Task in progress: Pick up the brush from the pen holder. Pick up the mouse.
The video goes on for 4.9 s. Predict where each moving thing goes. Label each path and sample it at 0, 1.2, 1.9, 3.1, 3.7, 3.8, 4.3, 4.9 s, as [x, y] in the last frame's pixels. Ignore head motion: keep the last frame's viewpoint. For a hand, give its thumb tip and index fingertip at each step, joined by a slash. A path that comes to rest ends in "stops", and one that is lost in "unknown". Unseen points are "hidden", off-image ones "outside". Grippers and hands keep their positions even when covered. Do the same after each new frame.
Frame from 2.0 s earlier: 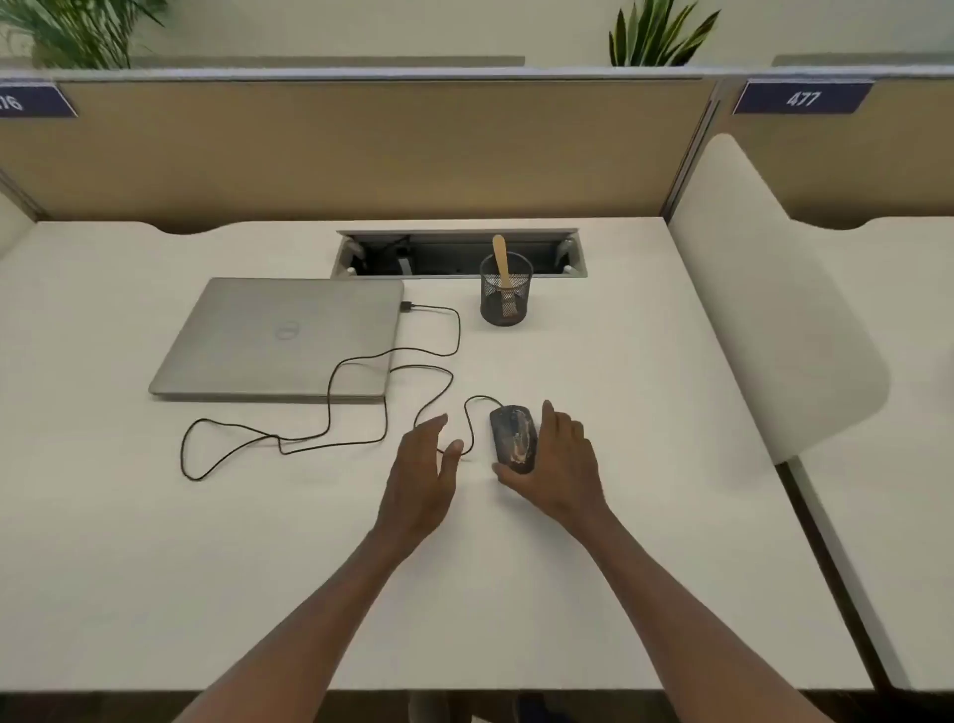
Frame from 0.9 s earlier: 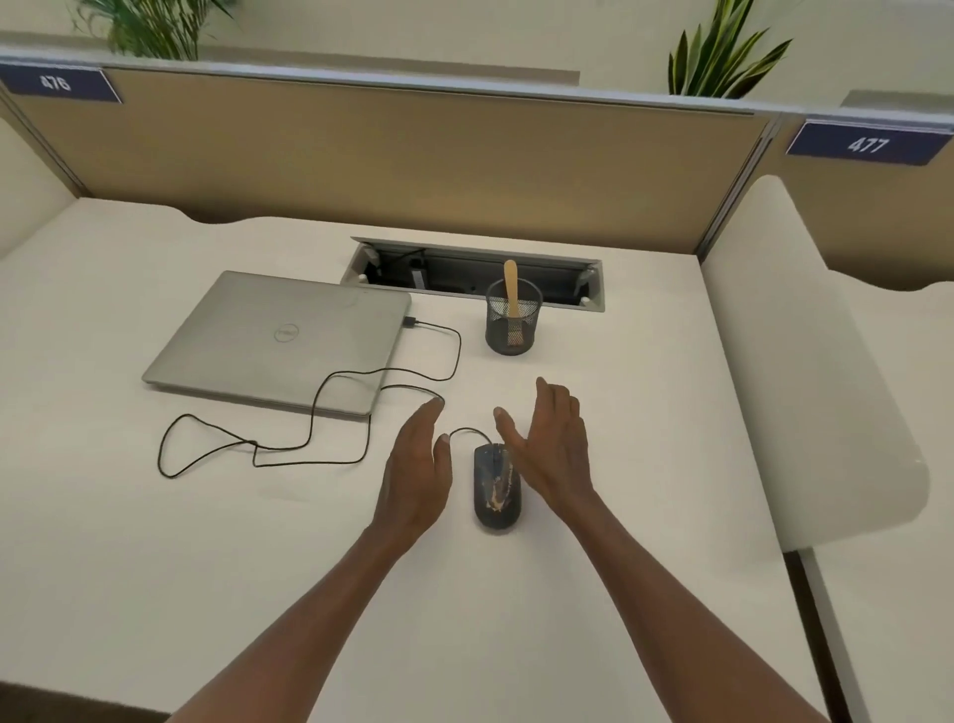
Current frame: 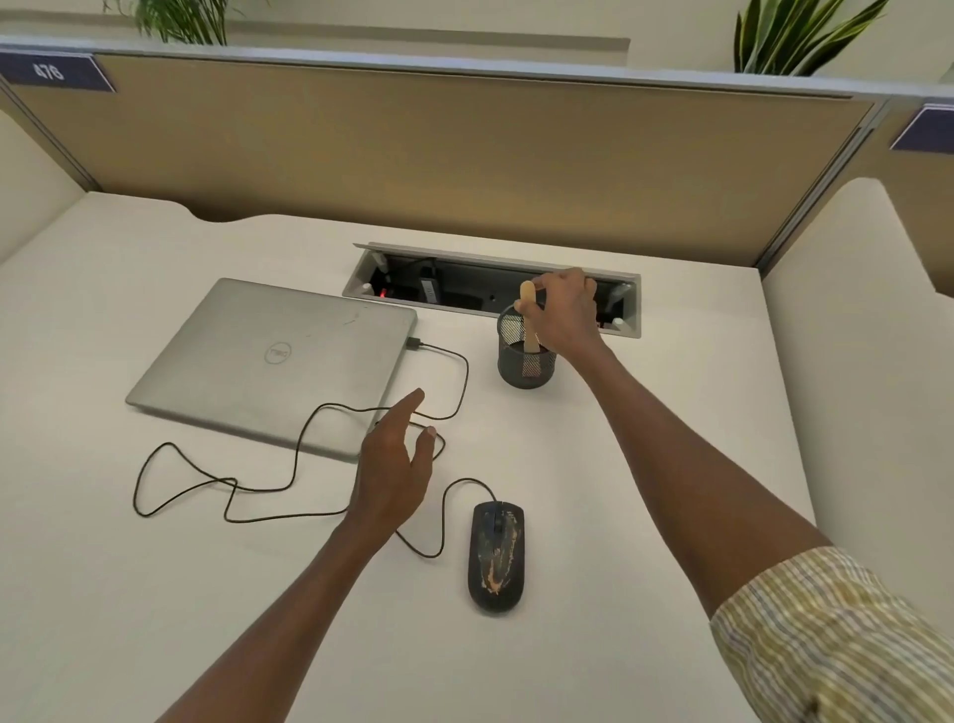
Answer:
small wooden-handled brush: [531, 328] [622, 434] [646, 469] [638, 473] [616, 464] [605, 465] [436, 653] outside
dark wired computer mouse: [496, 556] [496, 556] [496, 556] [496, 556] [467, 545] [456, 556] outside outside
left hand: [425, 431]/[417, 395] [519, 718]/[457, 544] [516, 642]/[466, 493] [513, 628]/[480, 508] [497, 631]/[449, 493] [484, 651]/[434, 495] outside/[276, 633] outside
right hand: [520, 300]/[534, 287] [652, 422]/[672, 412] [677, 456]/[701, 447] [666, 460]/[686, 452] [644, 450]/[667, 438] [637, 449]/[660, 436] [479, 630]/[510, 639] outside

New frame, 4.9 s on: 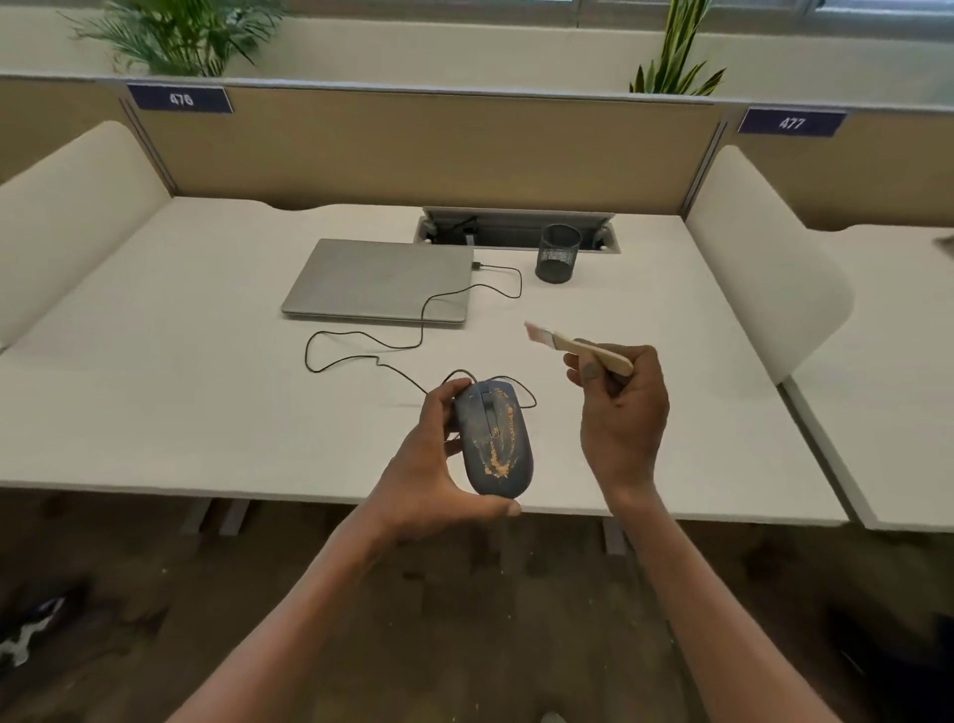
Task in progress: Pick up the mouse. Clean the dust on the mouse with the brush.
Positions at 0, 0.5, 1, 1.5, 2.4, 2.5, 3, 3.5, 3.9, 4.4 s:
small wooden-handled brush: [578, 347] [573, 409] [597, 569] [487, 616] [551, 673] [541, 666] [481, 640] [432, 615] [435, 638] [428, 668]
dark wired computer mouse: [495, 438] [522, 522] outside outside outside outside outside outside outside outside
left hand: [519, 512]/[477, 381] [554, 624]/[496, 431] outside/[499, 598] outside/[391, 626] outside/[412, 652] outside/[416, 649] outside/[401, 651] outside/[369, 666] outside/[386, 666] outside/[385, 653]
right hand: [586, 352]/[597, 349] [588, 419]/[597, 415] [620, 586]/[633, 575] [506, 631]/[521, 622] [557, 678]/[611, 573] [551, 670]/[598, 559] [486, 634]/[497, 531] [437, 607]/[451, 535] [442, 630]/[447, 558] [437, 658]/[438, 590]

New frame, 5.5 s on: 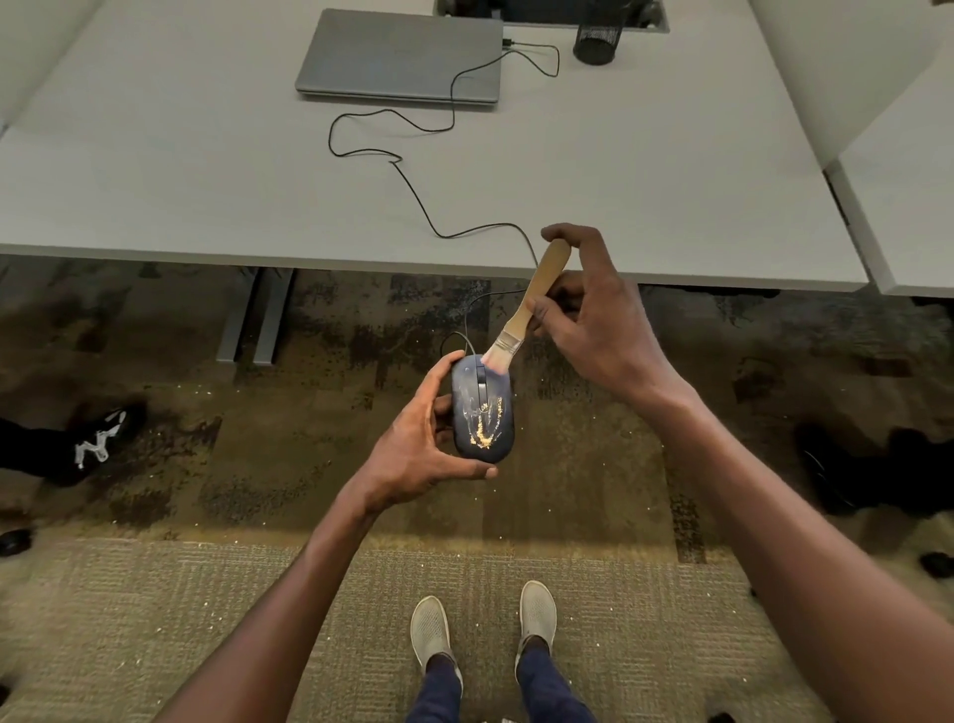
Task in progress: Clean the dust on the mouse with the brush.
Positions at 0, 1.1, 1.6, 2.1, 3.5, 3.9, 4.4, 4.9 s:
small wooden-handled brush: [528, 306] [539, 367] [551, 333] [564, 300] [561, 313] [562, 388] [568, 367] [612, 367]
dark wired computer mouse: [483, 408] [489, 396] [501, 406] [503, 411] [500, 397] [488, 385] [496, 373] [493, 376]
left hand: [487, 479]/[462, 356] [501, 465]/[459, 345] [505, 482]/[478, 351] [508, 487]/[481, 354] [510, 473]/[468, 346] [519, 454]/[451, 337] [535, 443]/[456, 330] [533, 447]/[453, 332]
right hand: [532, 301]/[549, 235] [543, 359]/[540, 297] [556, 328]/[564, 261] [568, 294]/[588, 223] [571, 318]/[582, 273] [580, 386]/[577, 358] [574, 362]/[602, 321] [620, 359]/[650, 330]

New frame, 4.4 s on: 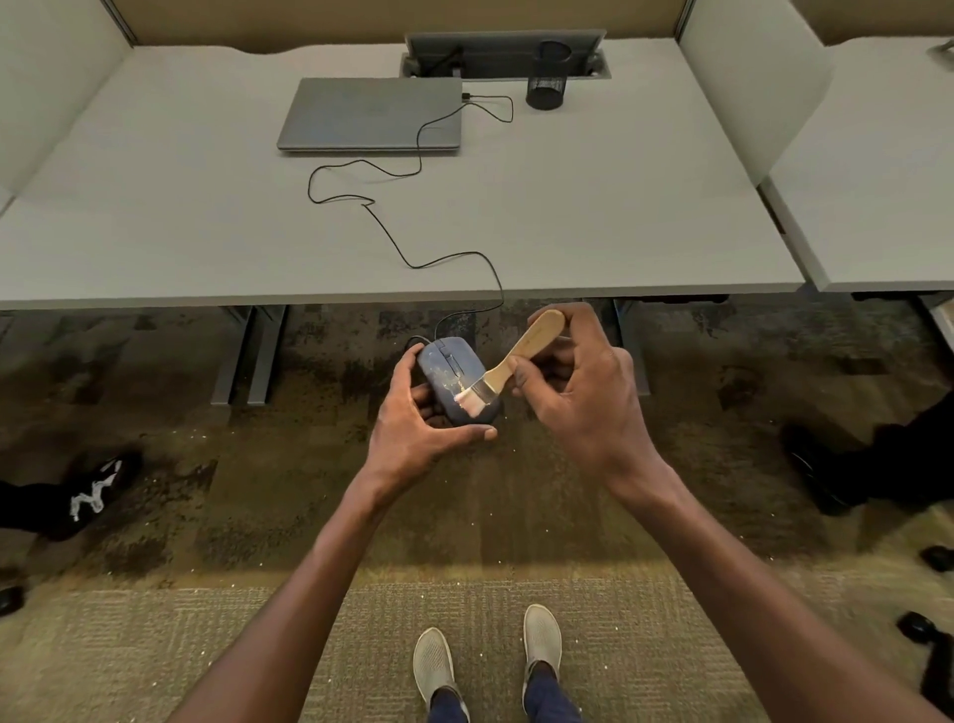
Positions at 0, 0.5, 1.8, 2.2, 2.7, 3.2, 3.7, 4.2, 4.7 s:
small wooden-handled brush: [510, 364] [553, 364] [510, 348] [507, 308] [497, 337] [496, 337] [504, 342] [497, 323] [504, 327]
dark wired computer mouse: [458, 380] [455, 383] [465, 399] [477, 408] [484, 409] stops
left hand: [494, 440]/[422, 345] [492, 443]/[419, 347] [486, 468]/[434, 354] [487, 480]/[447, 360] [494, 476]/[463, 353] [492, 484]/[459, 360] [493, 484]/[457, 358] [491, 488]/[458, 361] [497, 484]/[461, 358]
right hand: [514, 359]/[535, 322] [559, 356]/[583, 329] [517, 344]/[525, 307] [515, 306]/[521, 267] [504, 334]/[499, 288] [502, 334]/[501, 293] [511, 340]/[506, 304] [505, 322]/[502, 284] [510, 325]/[506, 288]

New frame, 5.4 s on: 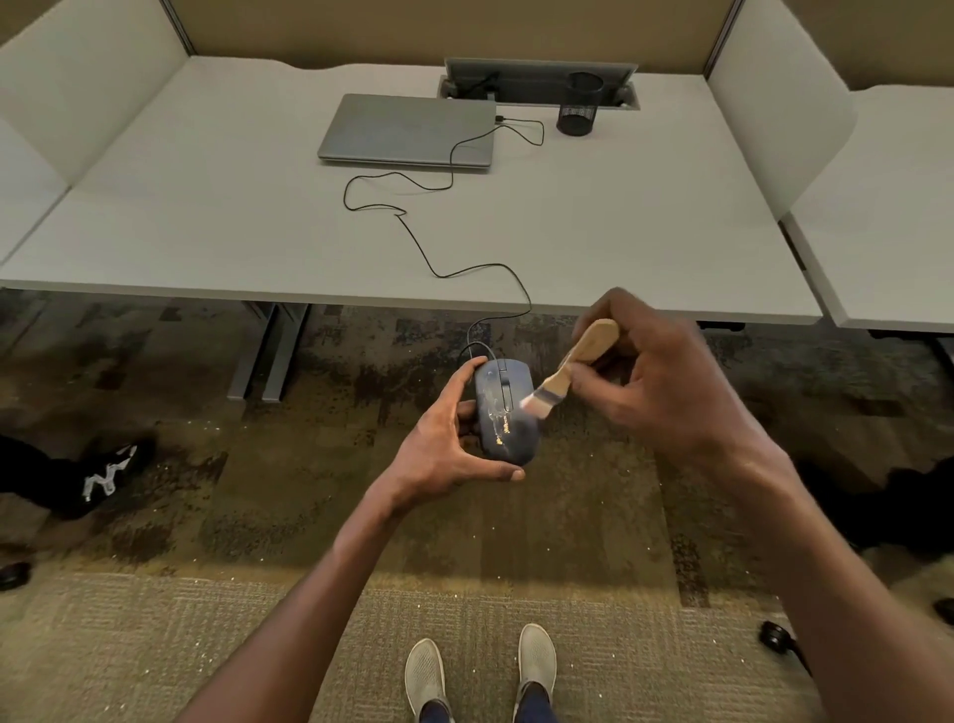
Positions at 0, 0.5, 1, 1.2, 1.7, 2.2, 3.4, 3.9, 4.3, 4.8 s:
small wooden-handled brush: [568, 370] [571, 333] [579, 370] [576, 378] [581, 365] [594, 351] [622, 371] [592, 366] [498, 383] [521, 333]
dark wired computer mouse: [505, 411] [512, 430] [514, 424] [520, 425] [546, 431] [555, 411] [520, 402] [524, 415] [519, 425] [526, 419]
left hand: [515, 481]/[484, 360] [514, 502]/[493, 371] [520, 499]/[495, 364] [526, 500]/[501, 361] [547, 510]/[535, 370] [548, 482]/[525, 376] [523, 451]/[476, 389] [519, 461]/[484, 392] stops
right hand: [564, 371]/[575, 341] [579, 329]/[585, 305] [584, 363]/[587, 351] [583, 368]/[589, 361] [584, 353]/[597, 349] [603, 343]/[616, 342] [634, 367]/[645, 360] [605, 352]/[624, 309] [490, 365]/[486, 284] [514, 311]/[529, 234]

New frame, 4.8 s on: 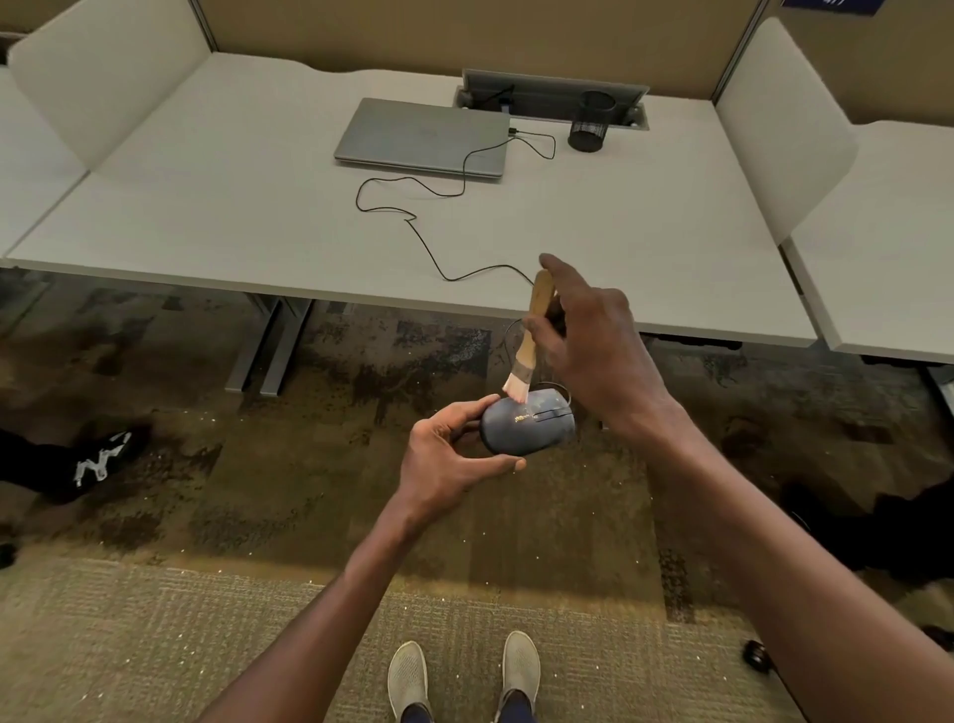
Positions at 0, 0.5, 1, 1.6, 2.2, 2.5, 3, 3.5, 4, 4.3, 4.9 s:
small wooden-handled brush: [529, 337] [525, 349] [559, 316] [579, 323] [566, 348] [565, 342] [590, 327] [534, 333] [583, 309] [517, 356] [552, 314]
dark wired computer mouse: [528, 422] [521, 406] [522, 412] [529, 419] [526, 419] [524, 417] [520, 419] [523, 415] [515, 408] stops
left hand: [514, 464]/[488, 399] [513, 445]/[484, 380] [517, 455]/[486, 388] [521, 465]/[494, 396] [511, 468]/[486, 399] [510, 463]/[484, 397] [506, 469]/[482, 399] [507, 463]/[488, 395] [502, 457]/[479, 391] stops
right hand: [524, 316]/[541, 244] [522, 330]/[534, 256] [559, 294]/[583, 228] [581, 299]/[604, 240] [570, 322]/[595, 260] [570, 319]/[593, 257] [595, 303]/[614, 249] [537, 305]/[559, 255] [587, 285]/[622, 225] [516, 334]/[530, 263] [553, 298]/[570, 248]

